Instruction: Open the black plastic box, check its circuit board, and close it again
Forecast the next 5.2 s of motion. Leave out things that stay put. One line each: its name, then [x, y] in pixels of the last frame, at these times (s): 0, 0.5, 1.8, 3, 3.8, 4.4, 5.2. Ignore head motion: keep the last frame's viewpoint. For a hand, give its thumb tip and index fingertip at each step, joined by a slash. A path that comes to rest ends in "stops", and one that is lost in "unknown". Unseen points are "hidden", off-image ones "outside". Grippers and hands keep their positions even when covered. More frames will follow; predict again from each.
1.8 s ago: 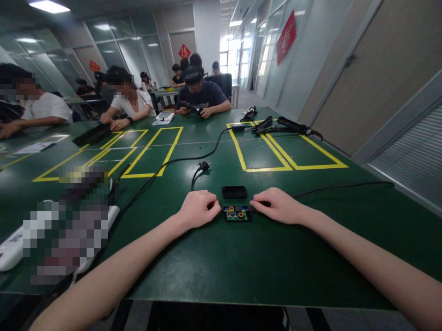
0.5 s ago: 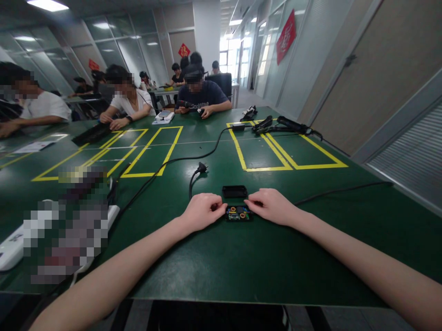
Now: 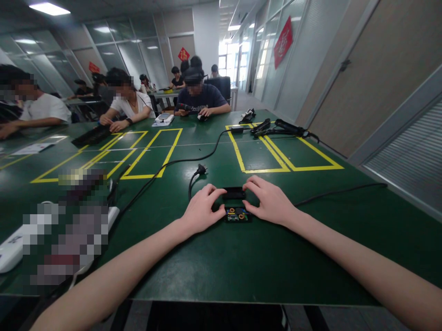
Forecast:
black plastic box lid: [233, 193] [237, 201] [238, 212] [241, 214] [241, 215] [241, 214] [238, 207]
left hand: [222, 206]/[227, 197] [224, 207]/[231, 204] [215, 205]/[228, 205] [232, 217]/[230, 213] [231, 217]/[229, 216] [230, 226]/[229, 217] [233, 217]/[226, 210]
right hand: [244, 201]/[242, 196] [244, 201]/[236, 195] [244, 203]/[244, 209] [240, 203]/[258, 212] [239, 205]/[246, 209] [239, 203]/[252, 213] [240, 215]/[238, 206]

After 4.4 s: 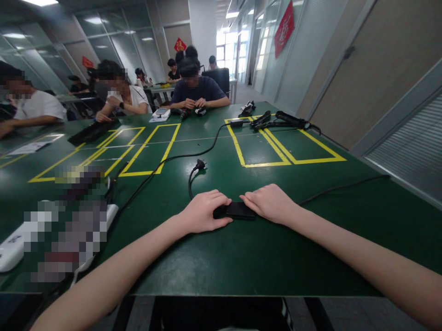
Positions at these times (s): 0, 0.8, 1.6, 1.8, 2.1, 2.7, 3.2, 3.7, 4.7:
left hand: [229, 221]/[228, 211] [233, 211]/[226, 204] [234, 213]/[230, 202] [235, 215]/[228, 202] [227, 210]/[227, 206] [226, 210]/[228, 209] stops
right hand: [238, 198]/[251, 207] [240, 209]/[238, 201] [240, 212]/[239, 207] [240, 213]/[241, 209] [241, 214]/[241, 209] stops

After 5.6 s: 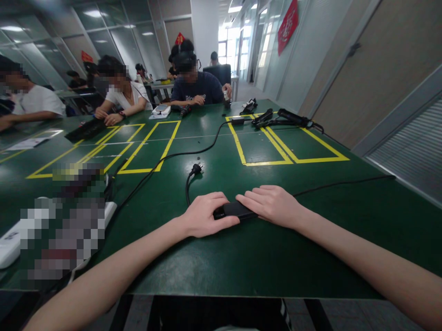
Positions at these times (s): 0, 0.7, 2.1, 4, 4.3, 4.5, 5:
black plastic box base: [241, 215] [237, 208] [329, 149] hidden hidden [253, 185] [236, 221]
black plastic box lid: [240, 209] [236, 202] [329, 144] hidden hidden [259, 177] [239, 196]
circuit board with black power cord: hidden hidden hidden hidden hidden [256, 180] [239, 204]
left hand: [240, 219]/[228, 213] [236, 213]/[225, 204] [230, 213]/[237, 204] [230, 214]/[234, 210] [231, 214]/[234, 210] [231, 209]/[236, 199] [231, 223]/[238, 197]
right hand: [246, 204]/[236, 200] [242, 212]/[232, 199] [318, 149]/[324, 153] unknown

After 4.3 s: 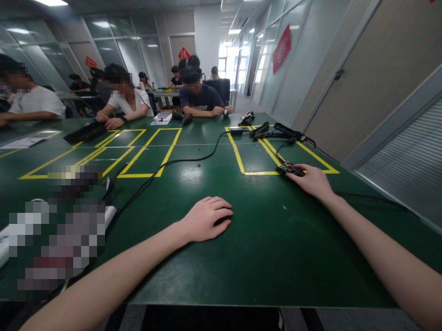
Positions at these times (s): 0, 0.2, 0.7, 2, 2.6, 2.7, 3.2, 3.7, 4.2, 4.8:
black plastic box base: hidden [252, 194] [237, 228] stops
black plastic box lid: hidden [258, 186] [242, 203] [231, 198] stops
circuit board with black power cord: hidden [254, 189] [239, 212] [237, 216] [234, 212] stops
left hand: [230, 221]/[233, 217] [230, 217]/[235, 207] [230, 231]/[237, 205] [229, 222]/[227, 213] [228, 218]/[229, 209] [228, 217]/[231, 208] [232, 222]/[235, 206] [226, 211]/[229, 210] stops

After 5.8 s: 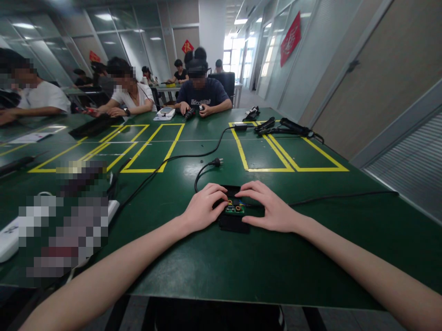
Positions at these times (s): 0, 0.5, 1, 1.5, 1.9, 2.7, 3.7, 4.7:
black plastic box base: [235, 224] [235, 217] [236, 217] stops
left hand: [226, 202]/[227, 205] [224, 199]/[225, 201] [223, 195]/[224, 198] [221, 209]/[224, 212] [221, 209]/[223, 213] [218, 208]/[222, 209] [219, 208]/[222, 205] [220, 207]/[219, 197]
right hand: [241, 217]/[235, 199] [240, 211]/[233, 197] [246, 201]/[246, 199] [251, 209]/[253, 212] [249, 210]/[249, 212] [250, 209]/[247, 209] [245, 204]/[240, 198] [243, 200]/[233, 190]

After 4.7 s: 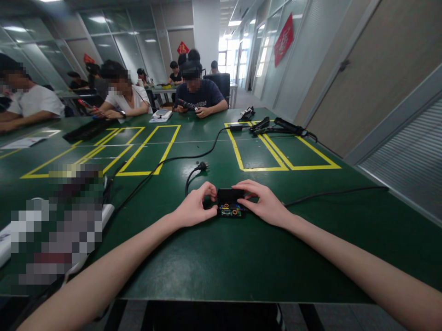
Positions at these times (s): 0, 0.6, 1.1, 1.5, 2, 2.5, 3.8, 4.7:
black plastic box lid: [230, 196] [230, 196] [230, 209] [232, 211] [232, 210] [232, 207] [229, 203] [231, 204]
left hand: [215, 208]/[215, 198] [215, 208]/[215, 197] [214, 212]/[221, 201] [223, 226]/[226, 209] [224, 222]/[223, 209] [228, 216]/[221, 207] [231, 210]/[225, 208] [230, 214]/[225, 202]
right hand: [239, 200]/[229, 191] [238, 201]/[229, 192] [236, 207]/[238, 209] [236, 208]/[239, 210] [237, 219]/[237, 211] [240, 218]/[237, 208] [245, 208]/[229, 205] [236, 213]/[229, 203]

